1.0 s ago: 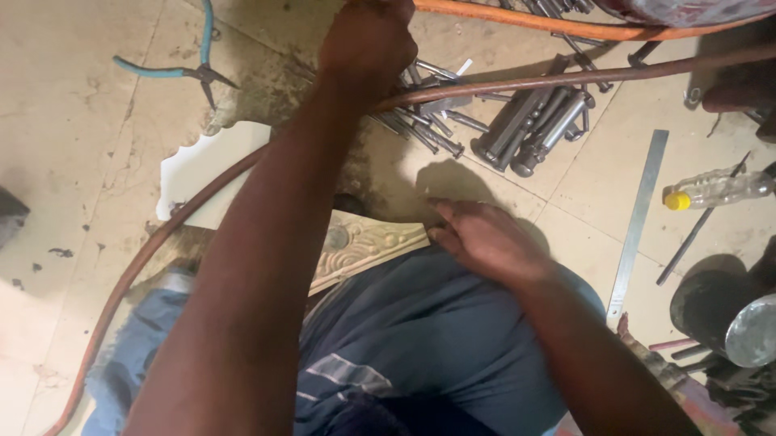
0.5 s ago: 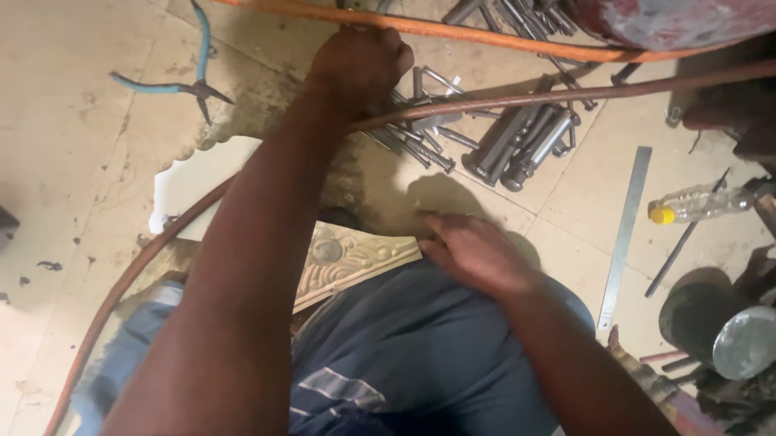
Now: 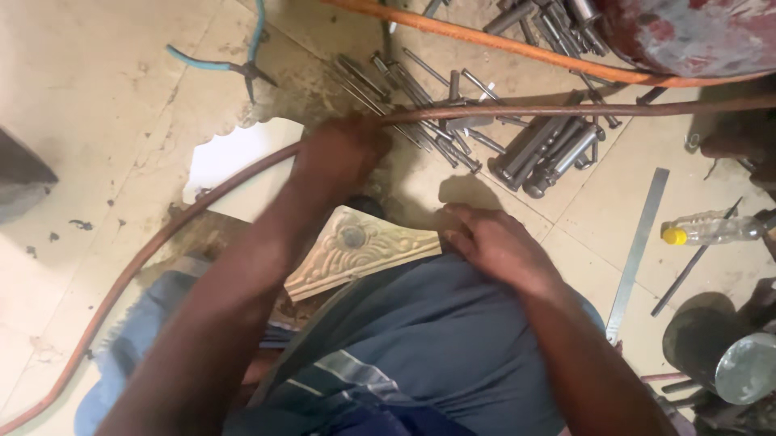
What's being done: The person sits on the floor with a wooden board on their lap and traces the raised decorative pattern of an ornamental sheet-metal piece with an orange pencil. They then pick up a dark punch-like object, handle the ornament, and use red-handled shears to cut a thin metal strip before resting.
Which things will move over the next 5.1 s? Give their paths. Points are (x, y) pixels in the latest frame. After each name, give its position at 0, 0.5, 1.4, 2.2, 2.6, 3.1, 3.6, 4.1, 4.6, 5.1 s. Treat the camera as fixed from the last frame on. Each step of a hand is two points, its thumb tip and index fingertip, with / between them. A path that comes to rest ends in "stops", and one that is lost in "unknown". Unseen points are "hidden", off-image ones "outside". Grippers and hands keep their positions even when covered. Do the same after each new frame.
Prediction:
embossed triangular metal ornament: (360, 251) (360, 251) (360, 251) (341, 255) (335, 237) (367, 211) (346, 238) (329, 257) (336, 247) (332, 246)
brown rubber hose: (383, 120) (336, 52) (250, 104) stops
slim dark metal punch: hidden hidden hidden (42, 278) (134, 280) (244, 210) (323, 199) (243, 259) (148, 330) (30, 418)
left hand: (375, 149)/(383, 136) (347, 85)/(350, 65) (425, 116)/(424, 110) (78, 296)/(81, 291) (180, 290)/(161, 278) (251, 217)/(247, 196) (336, 211)/(327, 200) (346, 212)/(325, 196) (347, 207)/(325, 192) (63, 410)/(65, 415)
right hand: (449, 234)/(448, 207) (456, 225)/(453, 199) (449, 223)/(448, 199) (431, 203)/(431, 184) (408, 196)/(405, 176) (442, 160)/(438, 147) (399, 196)/(411, 185) (367, 212)/(370, 186) (366, 209)/(380, 183) (395, 207)/(414, 188)

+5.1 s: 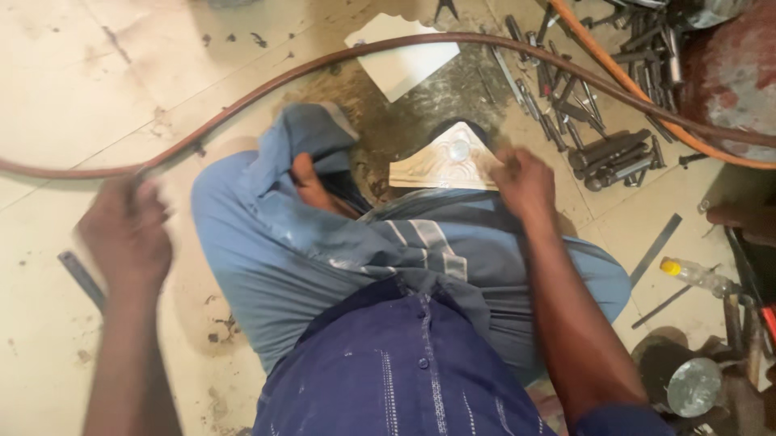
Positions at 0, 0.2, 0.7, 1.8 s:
slim dark metal punch: (137, 184) (148, 263) (206, 210) (202, 213)
left hand: (163, 193)/(157, 200) (159, 260)/(152, 254) (209, 217)/(203, 211) (190, 318)/(149, 302)
right hand: (481, 171)/(499, 165) (451, 227)/(455, 212) (424, 226)/(427, 221) (447, 268)/(450, 239)

